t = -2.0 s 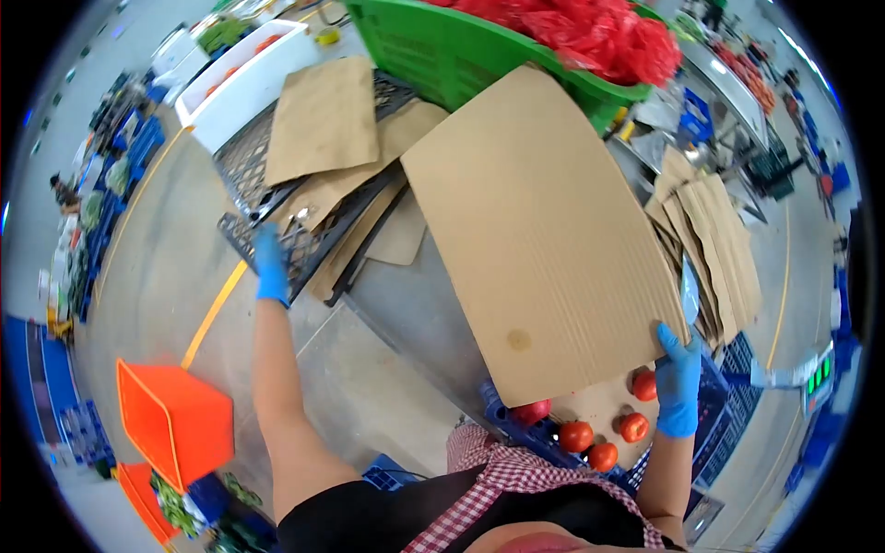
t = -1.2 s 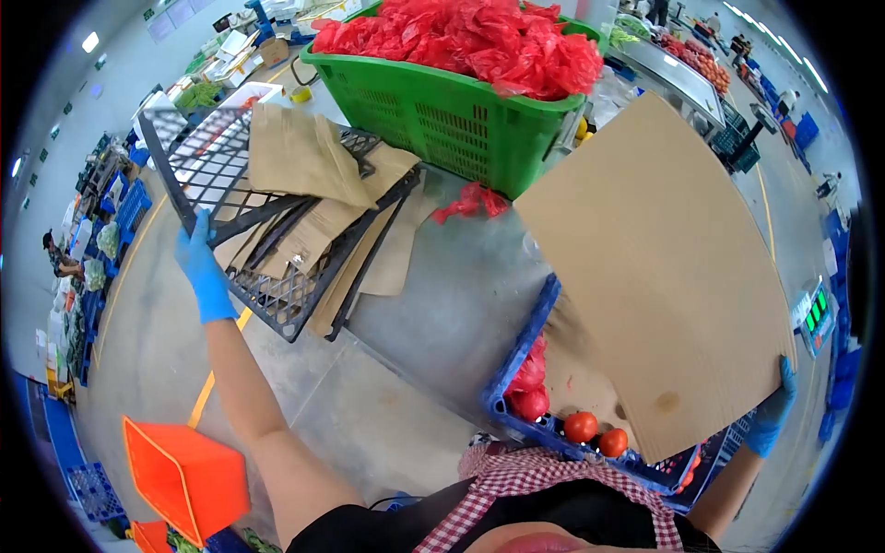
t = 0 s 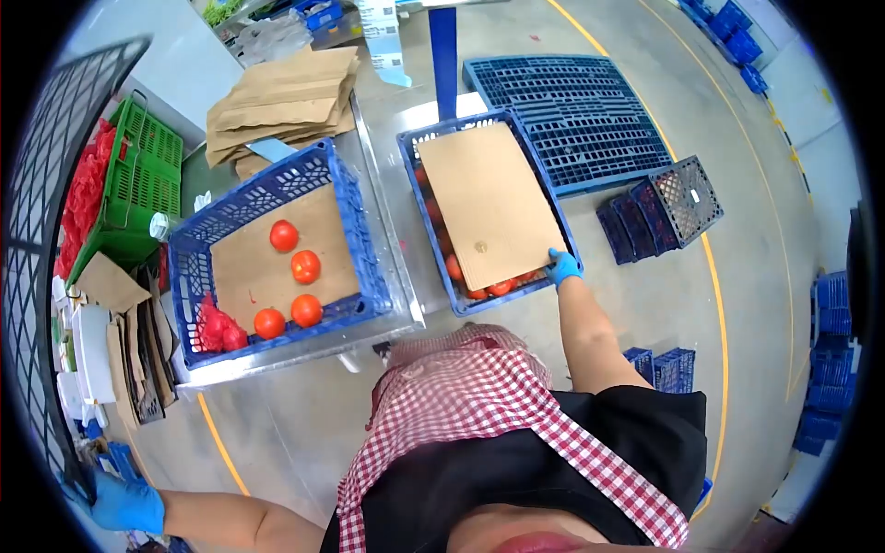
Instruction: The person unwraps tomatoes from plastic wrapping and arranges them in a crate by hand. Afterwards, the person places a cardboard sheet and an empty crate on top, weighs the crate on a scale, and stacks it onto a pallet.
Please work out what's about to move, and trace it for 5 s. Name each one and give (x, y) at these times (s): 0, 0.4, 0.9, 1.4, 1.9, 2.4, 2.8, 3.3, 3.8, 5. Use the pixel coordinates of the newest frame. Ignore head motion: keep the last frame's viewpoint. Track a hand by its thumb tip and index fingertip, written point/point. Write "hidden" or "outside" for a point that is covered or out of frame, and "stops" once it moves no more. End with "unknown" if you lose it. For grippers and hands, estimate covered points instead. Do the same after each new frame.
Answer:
black plastic lattice lid: (58, 249) (201, 118) (588, 204) (522, 191) (491, 190) (485, 168) (478, 167) (482, 168) (485, 158) (487, 196)
blue crate filled with tomatoes: (487, 216) (487, 216) (487, 216) (487, 216) (487, 216) (487, 216) (487, 216) (487, 216) (487, 216) (489, 198)
left hand: (84, 462)/(74, 463) (109, 431)/(99, 395) (491, 299)/(502, 276) (456, 241)/(454, 251) (444, 261)/(434, 261) (431, 130)/(420, 115) (430, 122)/(425, 123) (431, 119)/(425, 125) (405, 143)/(394, 145) (438, 273)/(436, 287)
right hand: (547, 247)/(549, 245) (557, 221)/(538, 210) (658, 239)/(653, 247) (579, 175)/(578, 167) (537, 182)/(542, 171) (489, 108)/(489, 91) (467, 110)/(477, 114) (453, 113)/(465, 122) (503, 117)/(512, 108) (563, 231)/(562, 245)

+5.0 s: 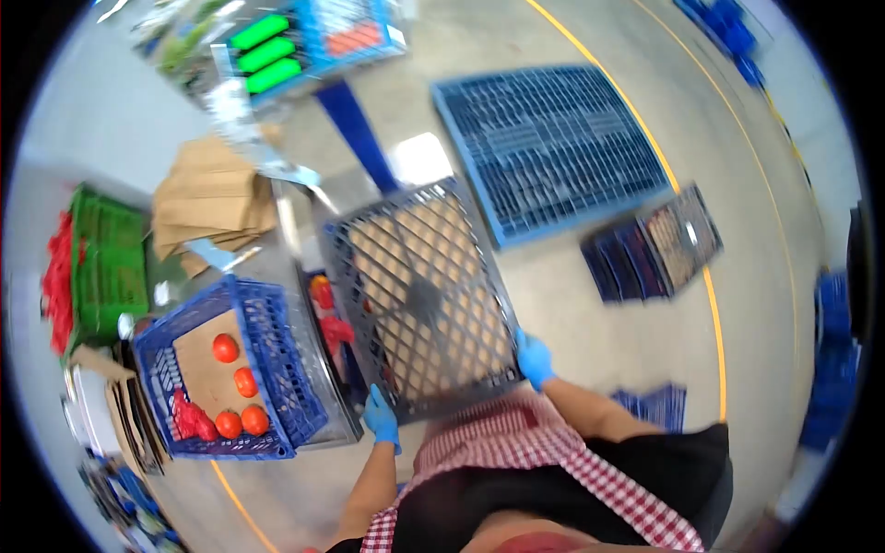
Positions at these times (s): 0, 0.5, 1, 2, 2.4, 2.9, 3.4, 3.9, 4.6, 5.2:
small white printed label: (274, 167) (274, 167) (274, 167) (274, 167) (282, 171) (256, 215) (247, 220) (269, 177) (423, 305) (420, 289)
long strip of labels on pale blue backing: (249, 135) (249, 135) (249, 135) (249, 135) (264, 152) (233, 157) (231, 151) (259, 163) (262, 152) (262, 152)
left hand: (374, 383)/(377, 390) (376, 384)/(385, 388) (356, 342)/(369, 359) (320, 238)/(285, 230) (284, 192)/(273, 168) (265, 229)/(270, 216) (259, 235)/(266, 223) (257, 233)/(262, 222) (430, 315)/(425, 281) (401, 197)/(383, 203)
right hand: (516, 330)/(518, 340) (512, 322)/(515, 337) (507, 311)/(511, 323) (464, 237)/(477, 213) (351, 208)/(343, 183) (263, 223)/(247, 211) (252, 230)/(236, 222) (282, 174)/(281, 169) (439, 345)/(435, 326) (495, 375)/(473, 376)

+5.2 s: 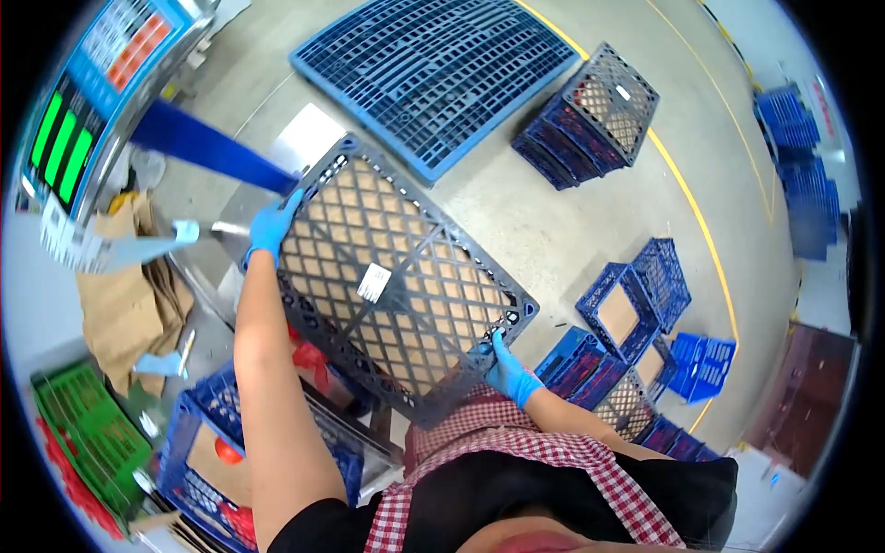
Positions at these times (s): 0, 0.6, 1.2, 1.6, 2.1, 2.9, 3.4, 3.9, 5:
flat brown cardboard sheet with a round stain: (390, 274) (448, 247) (605, 129) (504, 56) (429, 78) (437, 91) stops
black plastic lattice lid: (390, 276) (444, 254) (599, 135) (502, 62) (434, 79) (439, 90) (432, 92) stops
blue crate filled with tomatoes: (387, 283) (446, 256) (599, 137) (503, 65) (436, 84) (442, 98) (433, 98) stops
small white printed label: (373, 282) (431, 258) (595, 135) (494, 62) (432, 81) (435, 94) stops
left hand: (300, 193)/(286, 208) (308, 179)/(290, 216) (473, 121)/(490, 152) (394, 89)/(418, 106) (381, 116)/(397, 119) (398, 131)/(398, 146) (543, 201)/(540, 207) (544, 358)/(541, 356) outside
right hand: (498, 330)/(476, 340) (565, 267)/(542, 278) (667, 110)/(663, 125) (567, 22)/(561, 34) (467, 41)/(472, 50) (481, 58)/(488, 56) (576, 164)/(569, 158) (589, 130)/(592, 133) outside/(330, 551)

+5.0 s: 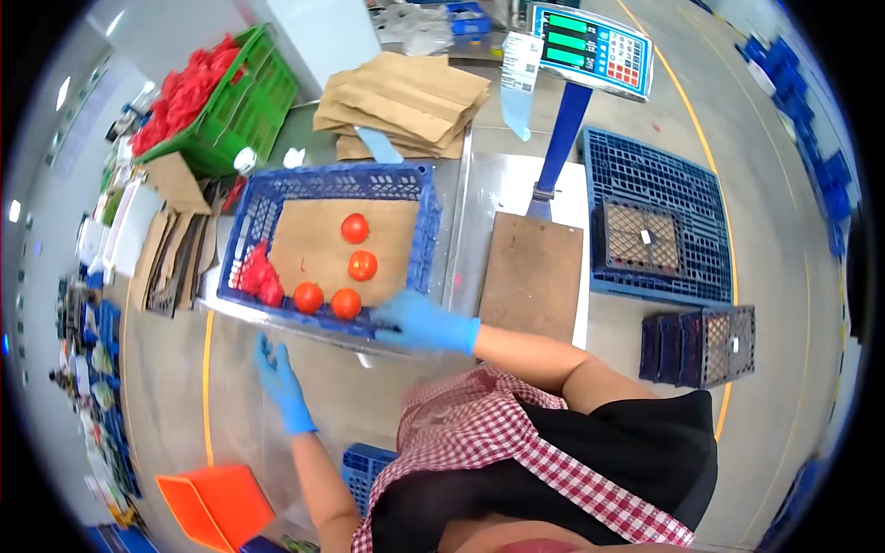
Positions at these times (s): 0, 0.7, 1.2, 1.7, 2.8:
red tomato: (308, 297) (297, 291) (291, 228) stops
tomatoes wrapped in red plastic: (259, 276) (275, 285) (251, 272) (275, 272) (309, 295)
left hand: (282, 348)/(265, 336) (273, 260)/(273, 257) (245, 257)/(247, 249) (265, 246)/(279, 236) (301, 272)/(305, 259)
right hand: (387, 334)/(385, 321) (290, 296)/(302, 283) (275, 299)/(282, 287) (267, 243)/(269, 240) (284, 265)/(287, 263)

